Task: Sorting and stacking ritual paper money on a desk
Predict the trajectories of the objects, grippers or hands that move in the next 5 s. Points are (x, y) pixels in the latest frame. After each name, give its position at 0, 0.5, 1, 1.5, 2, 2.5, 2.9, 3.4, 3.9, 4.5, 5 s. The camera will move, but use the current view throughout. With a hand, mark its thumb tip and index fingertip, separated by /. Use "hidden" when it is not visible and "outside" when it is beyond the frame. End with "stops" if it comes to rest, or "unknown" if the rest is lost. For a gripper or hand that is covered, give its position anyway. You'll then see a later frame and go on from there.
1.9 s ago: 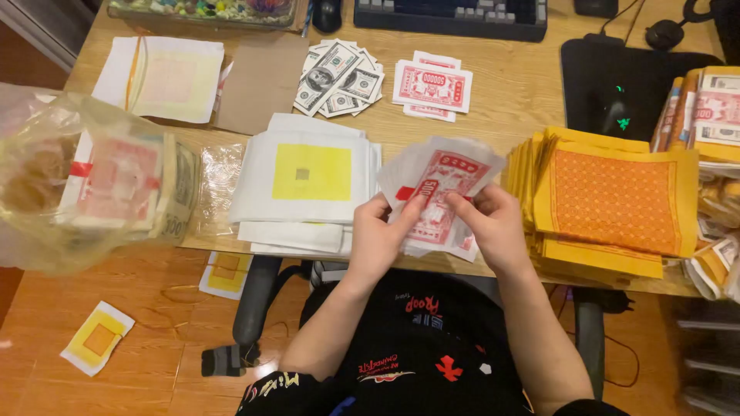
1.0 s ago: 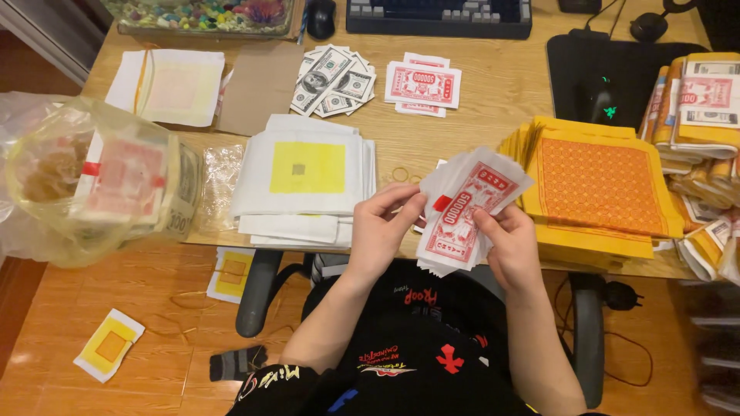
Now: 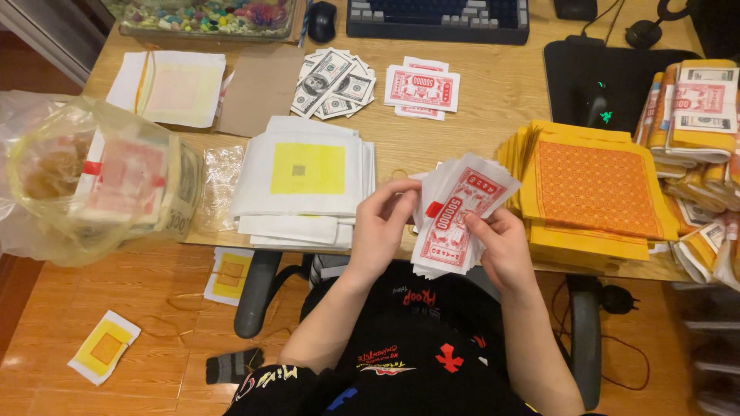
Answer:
fanned bundle of red ritual notes: (461, 216) (456, 221) (456, 223) (453, 225) (453, 227) (453, 227) (456, 220) (475, 209) (473, 229) (434, 235) (439, 197)
small batch of red ritual notes: hidden hidden hidden hidden hidden hidden hidden hidden hidden (493, 175) (539, 153)
left hand: (411, 193)/(418, 184) (417, 195)/(409, 186) (419, 193)/(425, 194) (433, 208)/(425, 202) (426, 201)/(428, 199) (426, 199)/(428, 192) (430, 209)/(415, 178) (453, 226)/(459, 209) (453, 237)/(458, 222) (433, 219)/(421, 216) (422, 196)/(422, 171)
right hand: (462, 211)/(466, 207) (453, 216)/(459, 212) (453, 219)/(456, 211) (451, 219)/(450, 209) (457, 221)/(451, 209) (456, 219)/(451, 209) (456, 208)/(459, 214) (480, 214)/(489, 192) (527, 216)/(504, 164) (500, 164)/(520, 153) (557, 153)/(574, 139)

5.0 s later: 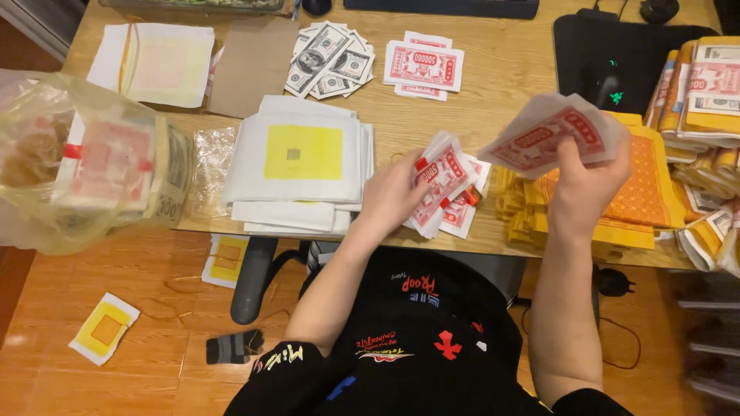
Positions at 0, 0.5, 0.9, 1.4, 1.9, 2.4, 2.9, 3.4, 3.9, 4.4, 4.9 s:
fanned bundle of red ritual notes: (441, 181) (431, 190) (431, 190) (431, 190) (431, 190) (429, 183) (437, 178) (403, 139) (448, 178) (453, 184) (453, 190)
small batch of red ritual notes: (549, 136) (477, 113) (428, 104) (399, 72) (432, 58) (425, 65) stops
left hand: (423, 180)/(423, 154) (433, 131)/(417, 78) (406, 115)/(400, 83) (374, 92)/(358, 84) (402, 138)/(400, 121) (432, 201)/(421, 201) (429, 196)/(419, 172) (403, 153)/(395, 154) (408, 159)/(411, 155) (410, 165)/(419, 165) (411, 169)/(401, 149)
right hand: (569, 136)/(587, 121) (486, 111)/(497, 91) (442, 104)/(438, 71) (433, 86)/(435, 82) (458, 63)/(463, 63) (428, 105)/(436, 116) (435, 162)/(434, 149) (499, 107)/(480, 95) (444, 174)/(448, 178) (451, 180)/(450, 180) (454, 188)/(450, 184)

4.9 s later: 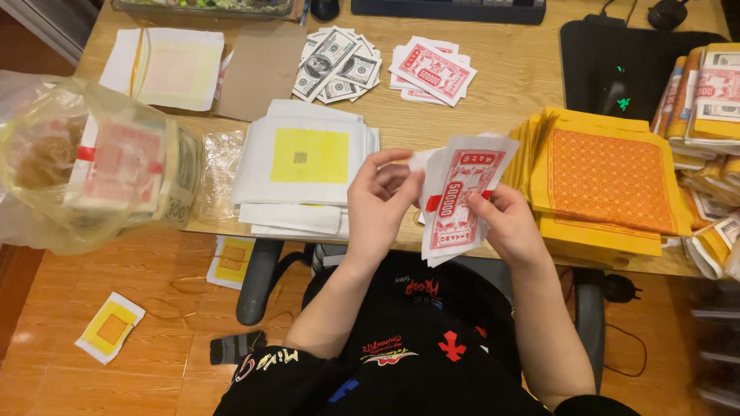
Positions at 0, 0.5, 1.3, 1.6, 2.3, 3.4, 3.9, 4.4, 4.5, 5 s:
fanned bundle of red ritual notes: (462, 196) (461, 201) (474, 208) (470, 210) (468, 212) (461, 208) stops
left hand: (421, 175)/(410, 154) (418, 173)/(424, 171) (435, 179)/(440, 174) (441, 186)/(444, 171) (438, 187)/(438, 174) (437, 187)/(434, 177) (440, 187)/(437, 176) (428, 180)/(426, 175) (426, 182)/(422, 175) (431, 186)/(429, 176)
right hand: (464, 195)/(459, 190) (463, 197)/(456, 194) (477, 205)/(470, 202) (474, 207)/(466, 204) (472, 207)/(464, 205) (460, 201)/(451, 199) (461, 201)/(451, 202) stops

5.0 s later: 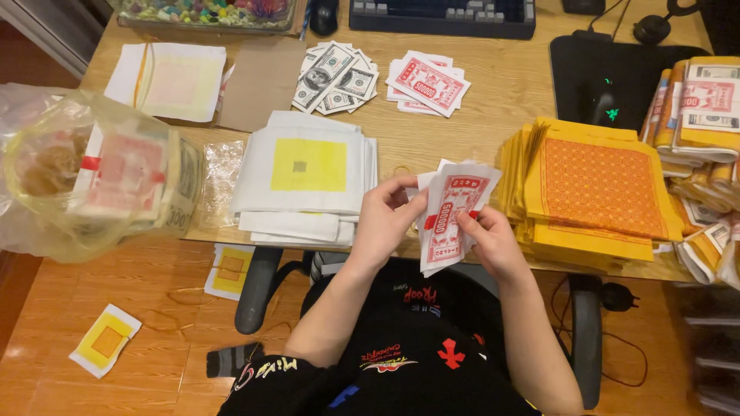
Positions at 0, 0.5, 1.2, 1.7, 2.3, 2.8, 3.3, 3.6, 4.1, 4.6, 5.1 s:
fanned bundle of red ritual notes: (454, 216) (460, 214) (460, 216) (460, 206) (465, 214) (448, 234) (335, 138) (353, 138) (388, 147) (413, 172) (406, 174)
small batch of red ritual notes: hidden hidden hidden hidden hidden (468, 191) (466, 73) (436, 75) (428, 85) stops
left hand: (427, 193)/(425, 183) (430, 188)/(436, 177) (435, 199)/(436, 182) (440, 203)/(423, 169) (448, 224)/(451, 205) (452, 236)/(444, 209) (324, 148)/(323, 164) (342, 143)/(340, 166) (375, 154)/(374, 172) (399, 178)/(393, 201) (398, 168)/(394, 178)
right hand: (456, 208)/(451, 212) (462, 207)/(456, 208) (461, 208)/(452, 205) (465, 212)/(468, 213) (574, 210)/(504, 185) (479, 189)/(471, 175) (495, 50)/(493, 46) (455, 53)/(454, 52) (421, 93)/(407, 92) (449, 138)/(465, 88) (449, 179)/(455, 161)

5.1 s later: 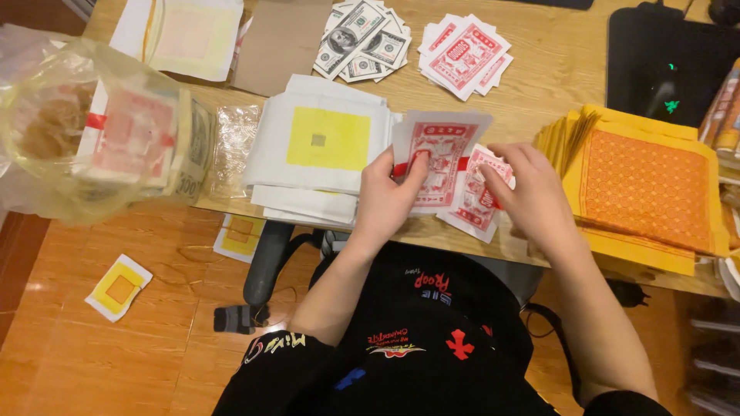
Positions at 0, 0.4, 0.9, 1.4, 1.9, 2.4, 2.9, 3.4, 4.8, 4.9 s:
fanned bundle of red ritual notes: (437, 161) (424, 157) (411, 150) (486, 168) (478, 187) (477, 191) (478, 193) (475, 193) (479, 151) (476, 152)
few loose red ritual notes: hidden hidden hidden hidden hidden hidden (259, 15) outside (232, 14) (233, 11)
thin stack of red ritual notes: hidden hidden hidden hidden hidden hidden hidden (234, 31) (260, 48) (260, 48)
red lighter: (492, 174) (489, 163) (508, 131) stops
brown cardboard sheet: (280, 45) (280, 45) (280, 45) (280, 45) (280, 45) (289, 41) (294, 41) stops
left hand: (429, 155)/(423, 164) (418, 148)/(413, 158) (404, 144)/(399, 134) (246, 39)/(255, 39) (232, 46)/(229, 29) (250, 38)/(224, 32) (246, 41)/(239, 44) outside (220, 50)/(220, 17) (230, 48)/(225, 14)
right hand: (481, 168)/(489, 149) (486, 177)/(485, 152) (483, 132)/(482, 112) (500, 152)/(506, 153) (494, 171)/(491, 163) (493, 178)/(490, 173) (494, 179)/(493, 171) (491, 179)/(491, 177) (496, 147)/(493, 139) (493, 148)/(492, 145)

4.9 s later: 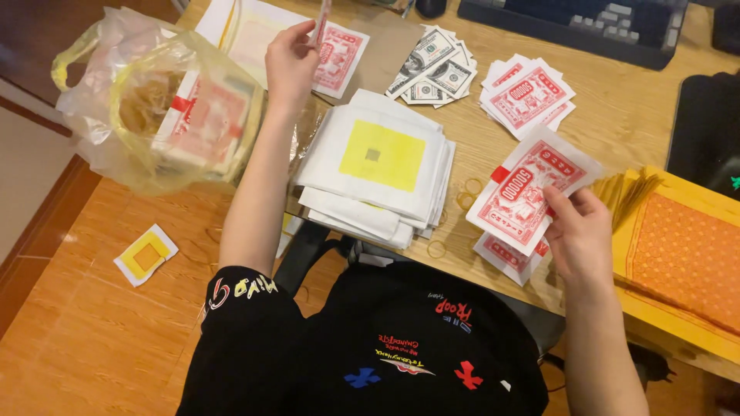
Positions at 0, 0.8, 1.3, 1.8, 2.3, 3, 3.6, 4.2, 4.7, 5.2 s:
fanned bundle of red ritual notes: (531, 190) (538, 153) (533, 203) (533, 217) (542, 98) (535, 96) stops
few loose red ritual notes: (321, 21) (511, 215) (527, 197) hidden hidden hidden hidden hidden hidden hidden
red-banded pack of ritual notes: (512, 248) (512, 248) (512, 248) (512, 248) (512, 248) (529, 222) (564, 219) (555, 237) (528, 251) (566, 215)
left hand: (311, 53)/(313, 22) (505, 209)/(510, 194) (491, 180)/(507, 128) (511, 204)/(518, 185) (465, 163)/(457, 126) (523, 268)/(509, 262) (529, 222)/(533, 216) (515, 214)/(518, 208) (512, 208)/(515, 209) (546, 268)/(557, 262)
right hand: (550, 189)/(548, 185) (547, 174)/(536, 169) (541, 201)/(548, 186) (542, 212)/(554, 195) (565, 120)/(576, 114) (524, 178)/(540, 195) (573, 193)/(571, 195) (568, 231)/(559, 220) (532, 246)/(540, 229) (584, 218)/(603, 193)

